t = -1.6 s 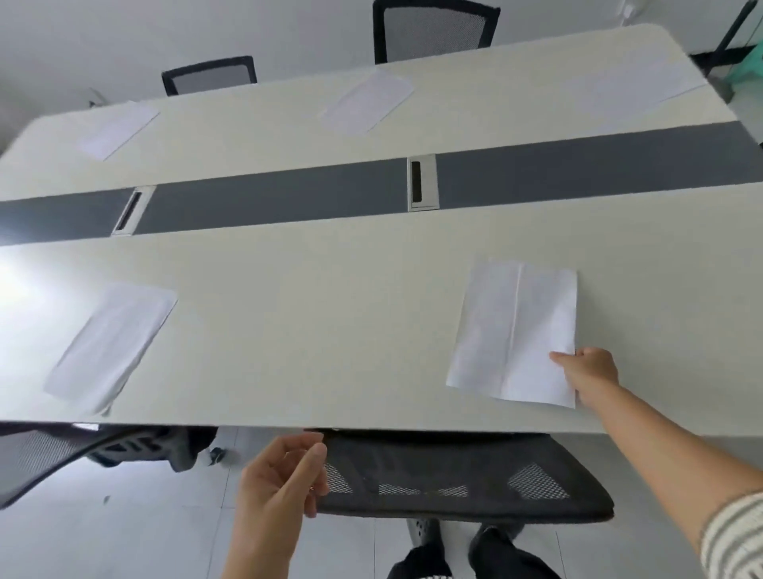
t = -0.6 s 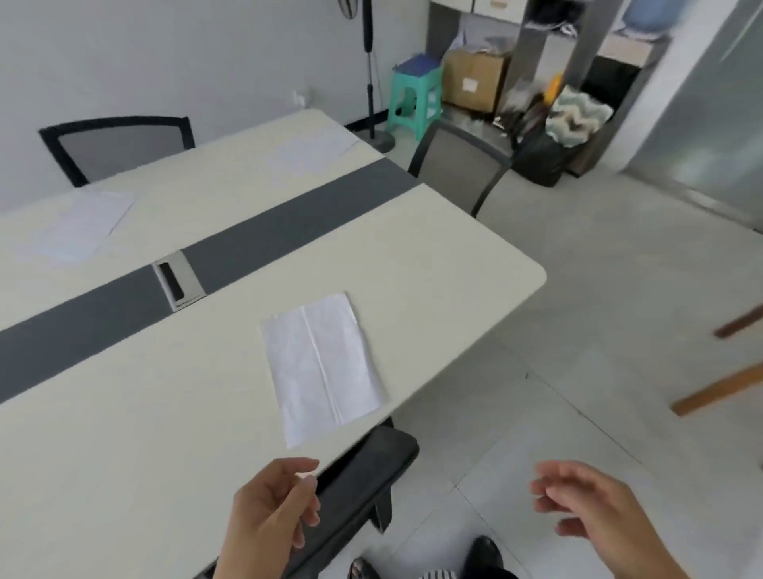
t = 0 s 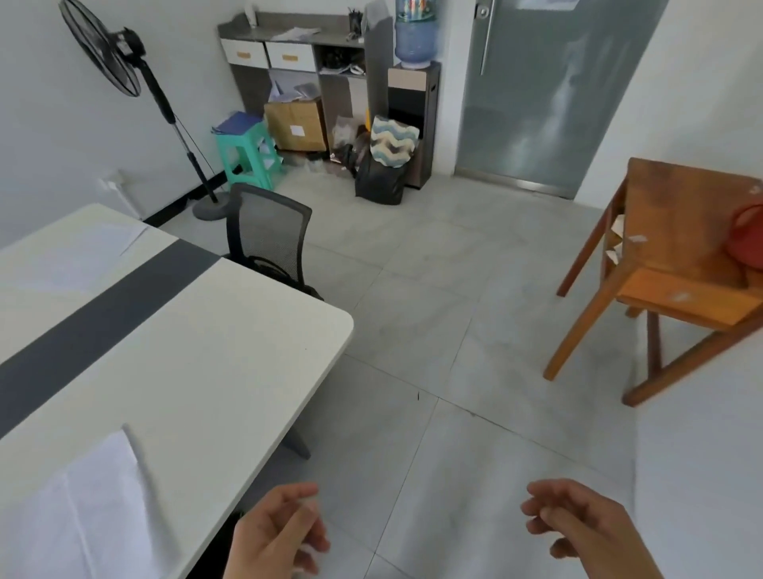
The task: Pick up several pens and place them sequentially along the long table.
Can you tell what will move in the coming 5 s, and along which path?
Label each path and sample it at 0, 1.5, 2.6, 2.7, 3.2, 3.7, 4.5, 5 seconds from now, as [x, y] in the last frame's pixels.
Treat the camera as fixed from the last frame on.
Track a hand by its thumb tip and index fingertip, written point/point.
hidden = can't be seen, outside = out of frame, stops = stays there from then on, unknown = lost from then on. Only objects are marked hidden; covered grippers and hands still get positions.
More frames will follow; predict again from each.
left hand: [311, 513]/[322, 504] [365, 143]/[368, 141] [294, 66]/[296, 65] [289, 67]/[292, 66] [269, 42]/[271, 41] [278, 28]/[280, 27] [290, 26]/[292, 25] [290, 25]/[291, 24]
right hand: [548, 522]/[526, 507] [436, 125]/[431, 121] [345, 52]/[341, 50] [339, 53]/[336, 52] [319, 41]/[316, 39] [322, 30]/[320, 28] [343, 35]/[357, 32] [347, 32]/[350, 30]

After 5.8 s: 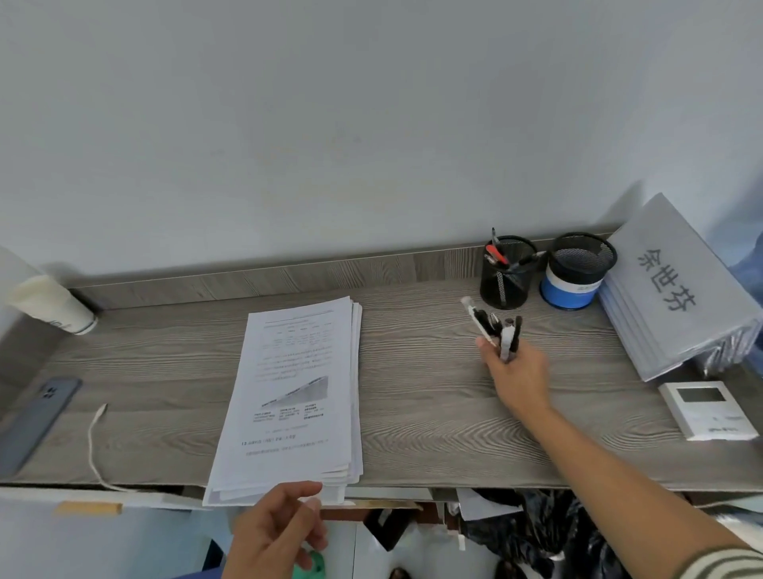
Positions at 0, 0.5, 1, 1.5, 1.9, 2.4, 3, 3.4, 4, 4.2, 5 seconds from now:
bunch of pens: [498, 334] [373, 420] [269, 456] outside outside hidden hidden hidden hidden hidden hidden
left hand: [313, 506]/[322, 498] [368, 390]/[371, 367] [256, 414]/[244, 388] outside outside unknown
right hand: [480, 340]/[492, 361] [376, 483]/[379, 474] [276, 456]/[288, 485] outside outside unknown

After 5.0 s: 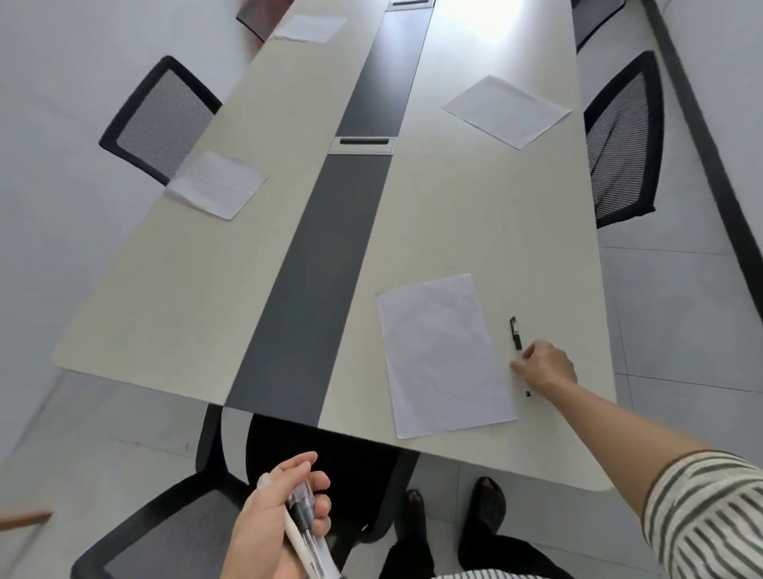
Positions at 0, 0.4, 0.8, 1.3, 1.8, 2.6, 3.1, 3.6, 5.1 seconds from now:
bunch of pens: [305, 531] [319, 472] [420, 464] outside outside outside outside outside [633, 28]
left hand: [311, 460]/[321, 453] [335, 408]/[344, 404] [449, 403]/[458, 399] outside outside outside outside outside [588, 18]/[582, 24]
right hand: [516, 363]/[525, 361] [534, 367]/[542, 367] [693, 573]/[689, 567] outside outside outside outside outside outside

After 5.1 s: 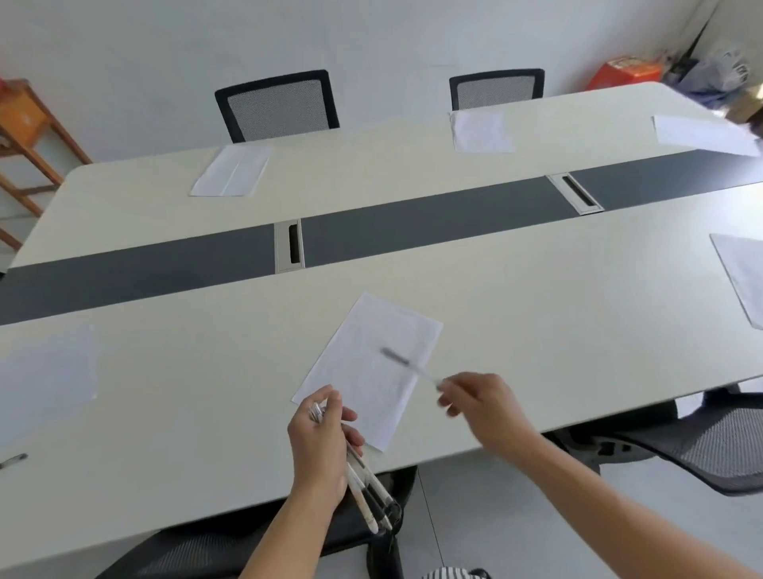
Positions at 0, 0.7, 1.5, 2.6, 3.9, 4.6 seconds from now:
bunch of pens: [361, 478] [289, 503] outside outside outside outside
white translucent pen: [412, 367] [455, 377] stops
left hand: [335, 390]/[340, 387] [291, 410]/[300, 409] outside outside outside outside
right hand: [446, 384]/[441, 403] [466, 403]/[474, 399] outside outside outside outside

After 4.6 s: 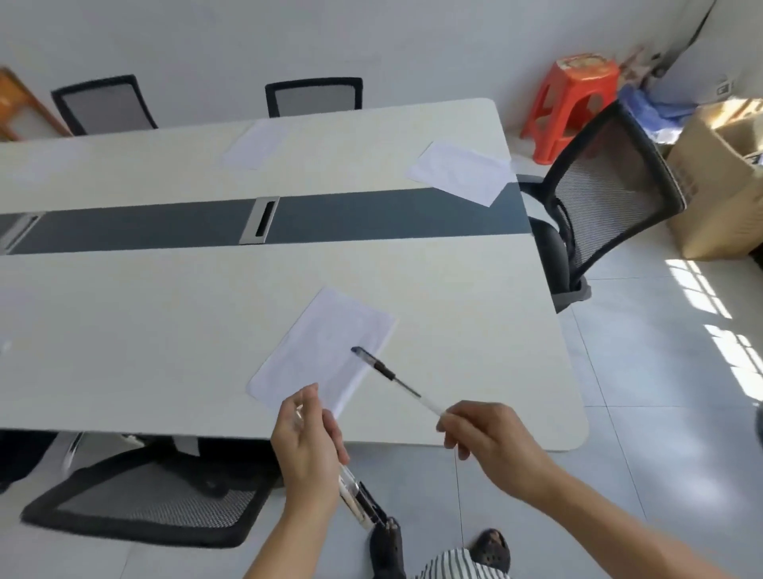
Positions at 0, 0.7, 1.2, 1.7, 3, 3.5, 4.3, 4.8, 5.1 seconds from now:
bunch of pens: [354, 489] [244, 541] [319, 483] [570, 525] outside outside [651, 49] [655, 72] [647, 80]
clear pen with black cap: [399, 382] [415, 368] [406, 370] stops
cream white pen: hidden hidden hidden hidden hidden hidden [649, 36] [626, 40] [535, 60]
left hand: [311, 388]/[328, 390] [212, 446]/[231, 449] [315, 377]/[328, 399] [579, 414]/[595, 441] outside [729, 86]/outside [603, 32]/[625, 37] [605, 59]/[606, 69] [601, 75]/[606, 76]
right hand: [446, 420]/[442, 440] [414, 405]/[423, 415] [469, 455]/[467, 464] outside outside outside [683, 25]/[667, 34] [625, 58]/[628, 62] [543, 74]/[545, 75]

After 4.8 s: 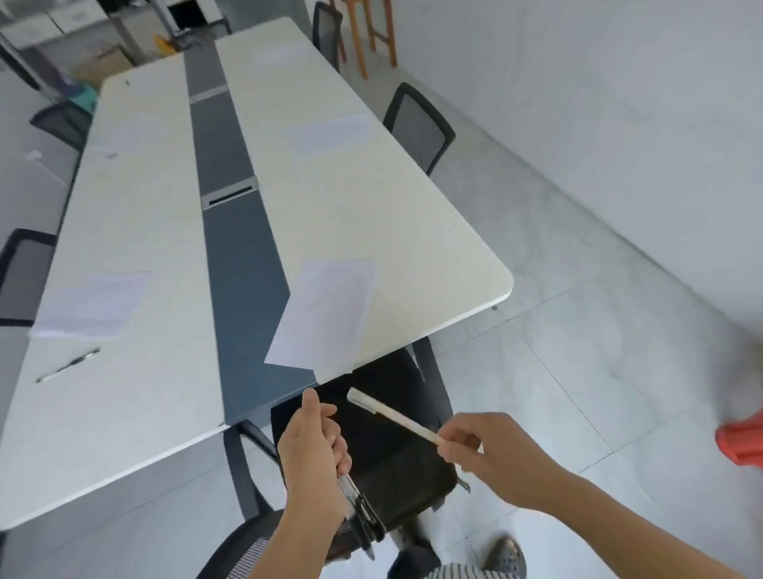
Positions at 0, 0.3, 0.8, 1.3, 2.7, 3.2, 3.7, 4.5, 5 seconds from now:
bunch of pens: [355, 507] [284, 485] [212, 492] [339, 394] [627, 194] [625, 103] [529, 81] [436, 27] [404, 35]
cream white pen: [396, 417] [385, 292] [376, 309] [366, 296] hidden hidden hidden hidden hidden
left hand: [311, 389]/[340, 406] [235, 392]/[265, 404] [182, 418]/[202, 428] [302, 322]/[316, 334] [628, 165]/[634, 164] [619, 86]/[627, 84] [516, 71]/[524, 67] [413, 21]/[421, 23] [378, 28]/[382, 35]
right hand: [438, 442]/[440, 453] [409, 320]/[413, 325] [398, 335]/[406, 338] [395, 358]/[390, 368] outside [754, 87]/[748, 87] [604, 43]/[600, 43] [462, 11]/[459, 12] [402, 17]/[399, 21]

